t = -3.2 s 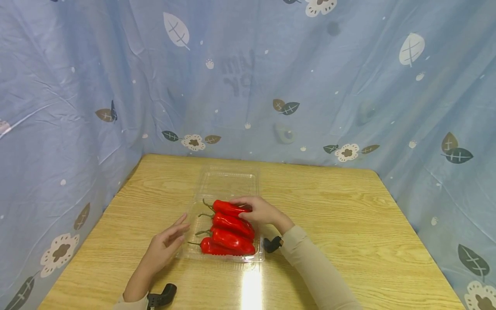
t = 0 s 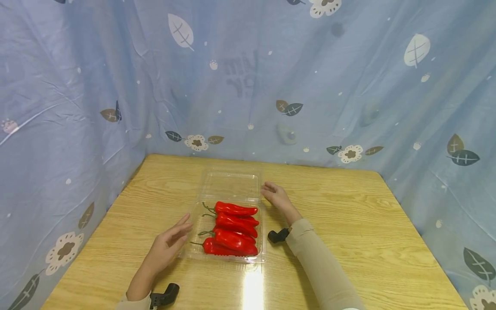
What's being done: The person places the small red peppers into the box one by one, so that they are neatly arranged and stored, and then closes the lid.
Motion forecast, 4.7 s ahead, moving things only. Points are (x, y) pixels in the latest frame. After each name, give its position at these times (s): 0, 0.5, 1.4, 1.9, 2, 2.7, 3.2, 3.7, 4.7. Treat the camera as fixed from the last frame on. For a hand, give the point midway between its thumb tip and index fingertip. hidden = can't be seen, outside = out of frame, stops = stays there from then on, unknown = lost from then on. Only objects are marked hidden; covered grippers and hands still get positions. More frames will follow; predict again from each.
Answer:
clear plastic box with hinged lid: (230, 216) (230, 216) (230, 209) (229, 206) (229, 206) (229, 205) (229, 208) (228, 214) (225, 227)
right hand: (264, 187) (263, 187) (264, 182) (264, 181) (264, 181) (265, 186) (266, 192) (267, 202) (269, 218)

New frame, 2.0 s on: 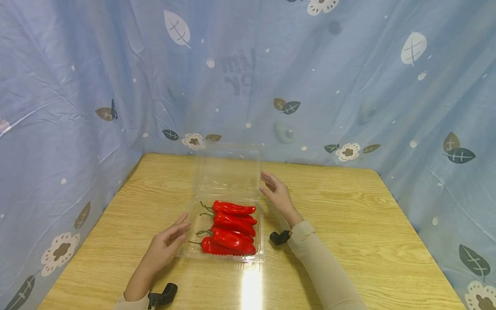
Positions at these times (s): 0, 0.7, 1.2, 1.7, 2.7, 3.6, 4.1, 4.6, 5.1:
clear plastic box with hinged lid: (227, 205) (227, 205) (227, 207) (225, 213) (223, 226) stops
right hand: (262, 180) (263, 185) (264, 190) (265, 200) (267, 216) (260, 231) (260, 233) stops

